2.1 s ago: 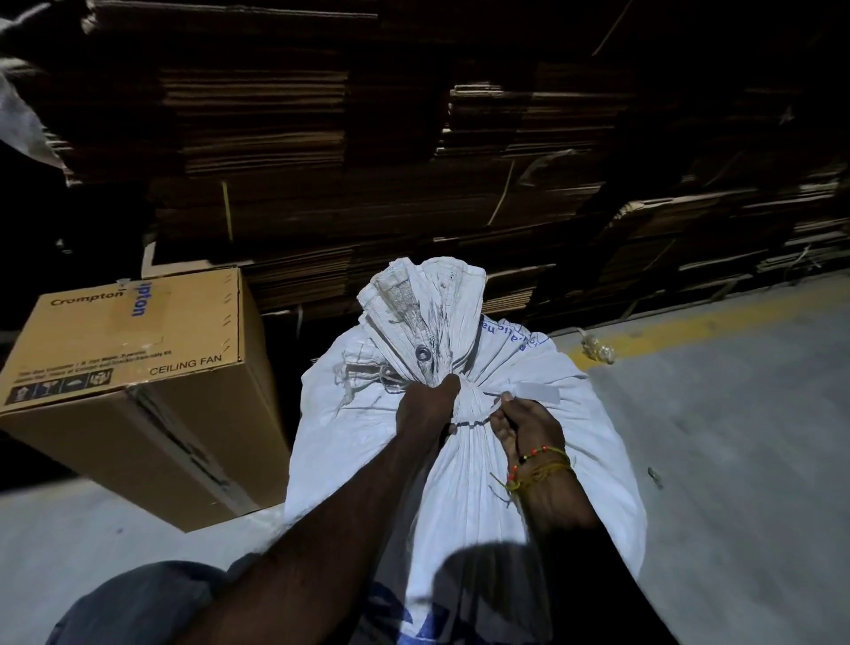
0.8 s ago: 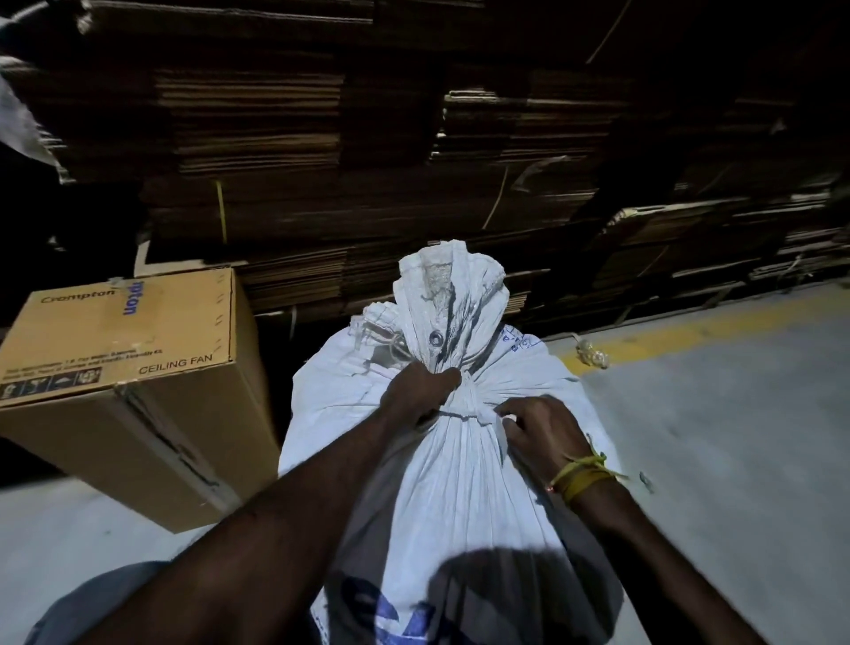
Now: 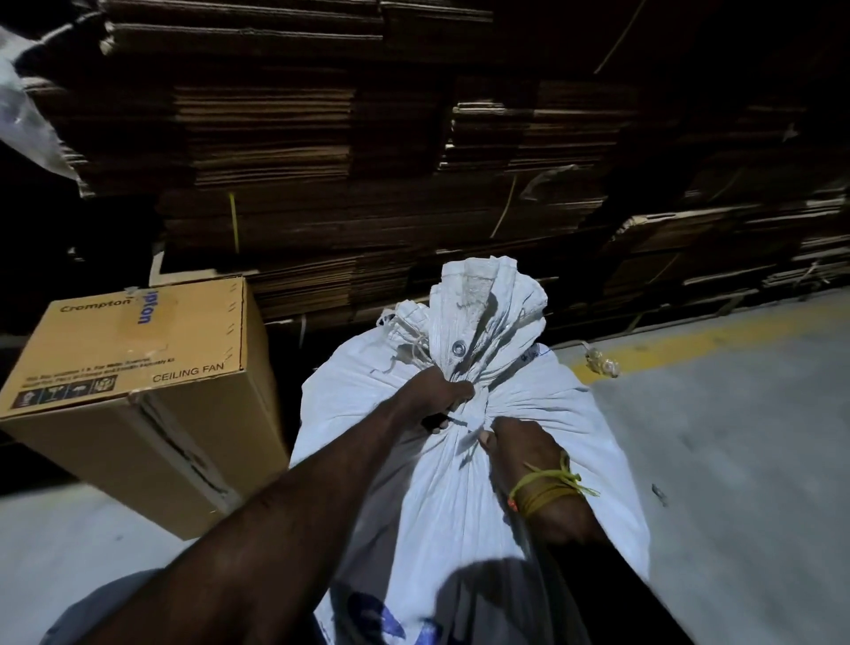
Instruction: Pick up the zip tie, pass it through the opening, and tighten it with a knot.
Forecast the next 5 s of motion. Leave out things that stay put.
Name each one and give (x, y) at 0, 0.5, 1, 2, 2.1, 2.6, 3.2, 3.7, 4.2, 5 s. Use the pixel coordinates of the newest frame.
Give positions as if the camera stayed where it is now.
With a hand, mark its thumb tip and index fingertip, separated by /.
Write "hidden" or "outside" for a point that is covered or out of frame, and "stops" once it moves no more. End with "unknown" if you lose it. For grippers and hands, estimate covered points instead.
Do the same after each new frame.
white woven sack: (469, 469) (469, 480) (469, 486) (475, 487) (475, 485) (472, 482) (464, 480) stops
white zip tie with tag: (470, 431) (468, 435) (461, 440) (463, 435) (465, 434) (449, 415) (442, 420) (452, 412) stops
left hand: (470, 391)/(454, 403) (467, 430)/(460, 417) (458, 435)/(443, 445) (443, 419)/(435, 421) (443, 417)/(437, 420) (432, 407)/(426, 417) (431, 407)/(430, 413) stops
right hand: (484, 426)/(492, 431) (470, 437)/(470, 435) (472, 453)/(468, 465) (479, 467)/(469, 485) (487, 464)/(475, 479) (478, 452)/(453, 440) (458, 441)/(448, 430) (464, 419)/(477, 427) (456, 419)/(471, 420) (449, 419)/(461, 421)

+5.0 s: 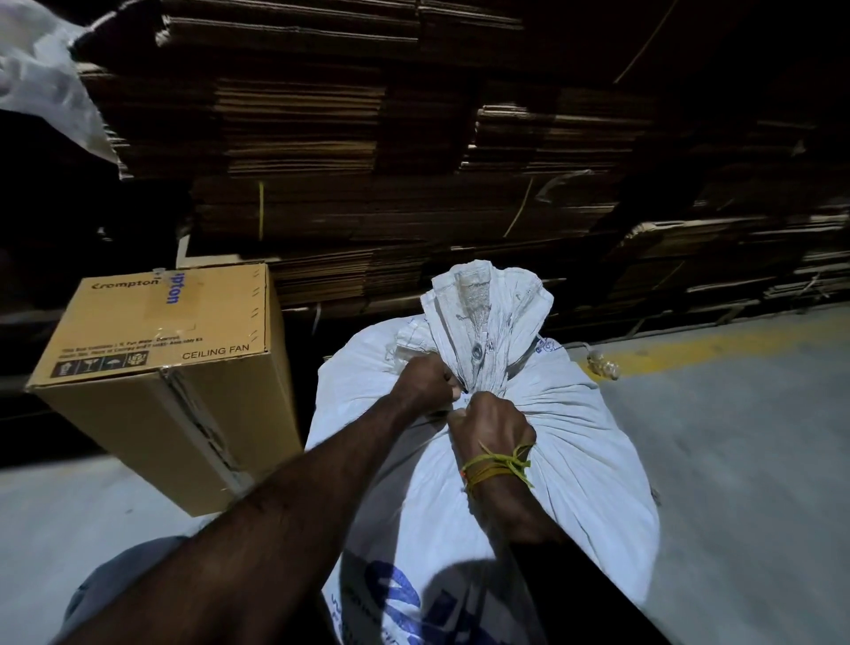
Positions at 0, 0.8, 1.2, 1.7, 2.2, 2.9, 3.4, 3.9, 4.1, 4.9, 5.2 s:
white zip tie with tag: (461, 400) (461, 403) (455, 406) (455, 405) (457, 409) (464, 410) (469, 412) (471, 418) (472, 421) (479, 410) (487, 406)
left hand: (447, 396)/(446, 402) (450, 398)/(450, 406) (450, 391)/(451, 393) (445, 386)/(444, 390) (439, 390)/(434, 386) (410, 372)/(406, 368) (476, 413)/(469, 405) (466, 406)/(455, 412) (461, 407)/(449, 412) (455, 404)/(458, 401) (459, 398)/(465, 390)
right hand: (464, 407)/(474, 409) (460, 399)/(474, 408) (475, 411)/(472, 410) (463, 411)/(466, 397) (459, 426)/(467, 406) (475, 418)/(476, 403) (481, 419)/(483, 408) (481, 424)/(484, 412) (482, 427)/(487, 417) (493, 417)/(492, 407) (501, 414)/(494, 400)

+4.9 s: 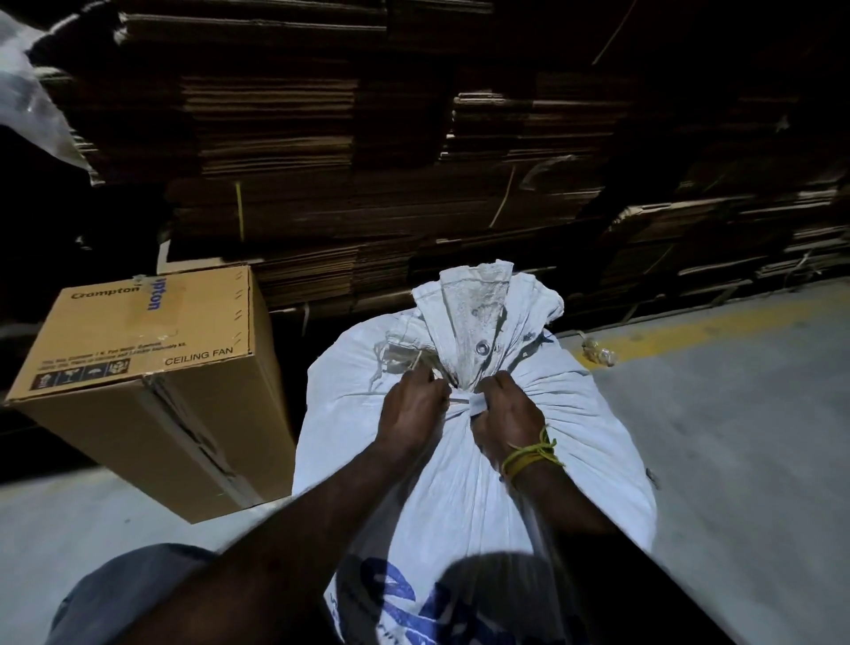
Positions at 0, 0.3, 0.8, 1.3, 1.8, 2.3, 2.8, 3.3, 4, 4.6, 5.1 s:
white zip tie with tag: (467, 402) (475, 398) (481, 394) (484, 392) (489, 390) (491, 390) (481, 393) (480, 395) (466, 394) (440, 399) (437, 394)
left hand: (443, 397)/(446, 394) (447, 391)/(453, 383) (465, 396)/(471, 364) (473, 392)/(476, 370) (474, 390)/(487, 371) (476, 390)/(491, 376) (474, 402)/(481, 378) (474, 409)/(480, 387) (449, 399)/(455, 383) (442, 402)/(450, 396) (444, 362)/(452, 387)
right hand: (481, 408)/(480, 398) (490, 405)/(482, 392) (485, 404)/(476, 384) (481, 404)/(481, 393) (488, 406)/(479, 391) (491, 400)/(490, 395) (483, 402)/(490, 377) (486, 400)/(483, 378) (476, 405)/(476, 394) (452, 400)/(454, 392) (447, 395)/(454, 384)

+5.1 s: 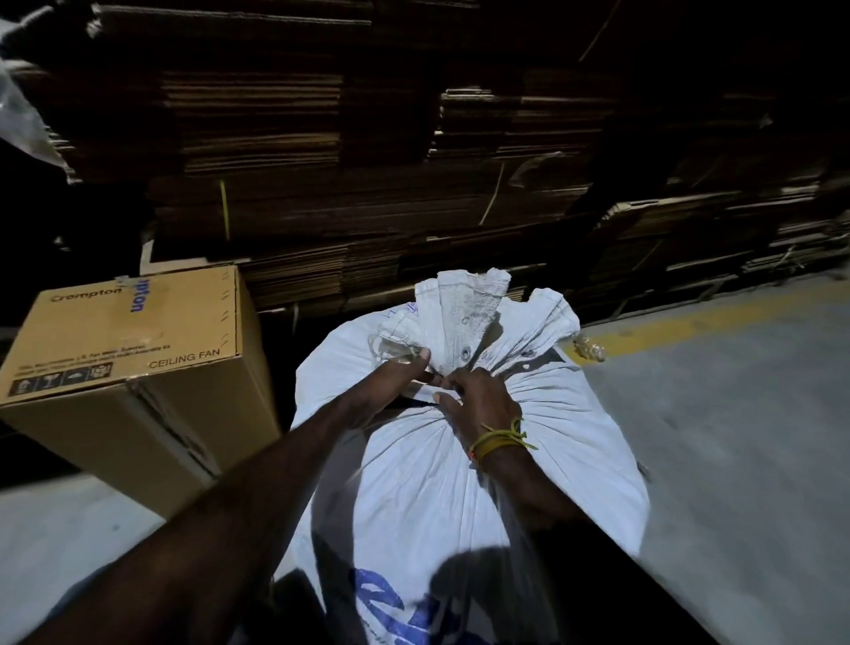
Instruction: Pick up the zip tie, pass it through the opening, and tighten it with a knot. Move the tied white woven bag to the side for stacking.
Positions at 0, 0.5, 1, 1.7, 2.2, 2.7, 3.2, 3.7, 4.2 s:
white woven sack: (460, 465) (461, 470) (462, 483) (463, 493) (461, 450) (466, 376) (661, 173) outside hidden
left hand: (436, 360)/(444, 385) (430, 386)/(427, 387) (402, 422)/(385, 391) (413, 428)/(389, 388) (411, 413)/(399, 412) (413, 348)/(405, 361) (630, 60)/(606, 95) outside unknown
right hand: (439, 394)/(447, 383) (451, 422)/(444, 389) (497, 473)/(500, 430) (513, 446)/(536, 416) (494, 428)/(508, 425) (537, 369)/(530, 414) outside unknown

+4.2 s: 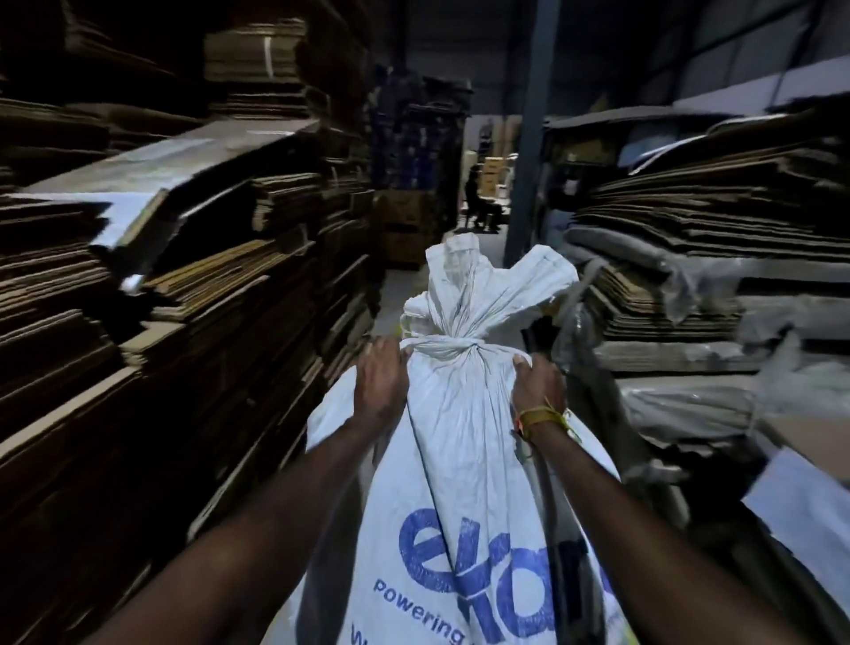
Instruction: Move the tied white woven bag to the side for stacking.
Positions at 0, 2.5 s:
white woven sack: (456, 472) (594, 615)
left hand: (405, 348)/(395, 355) (570, 572)/(570, 568)
right hand: (520, 356)/(527, 366) outside

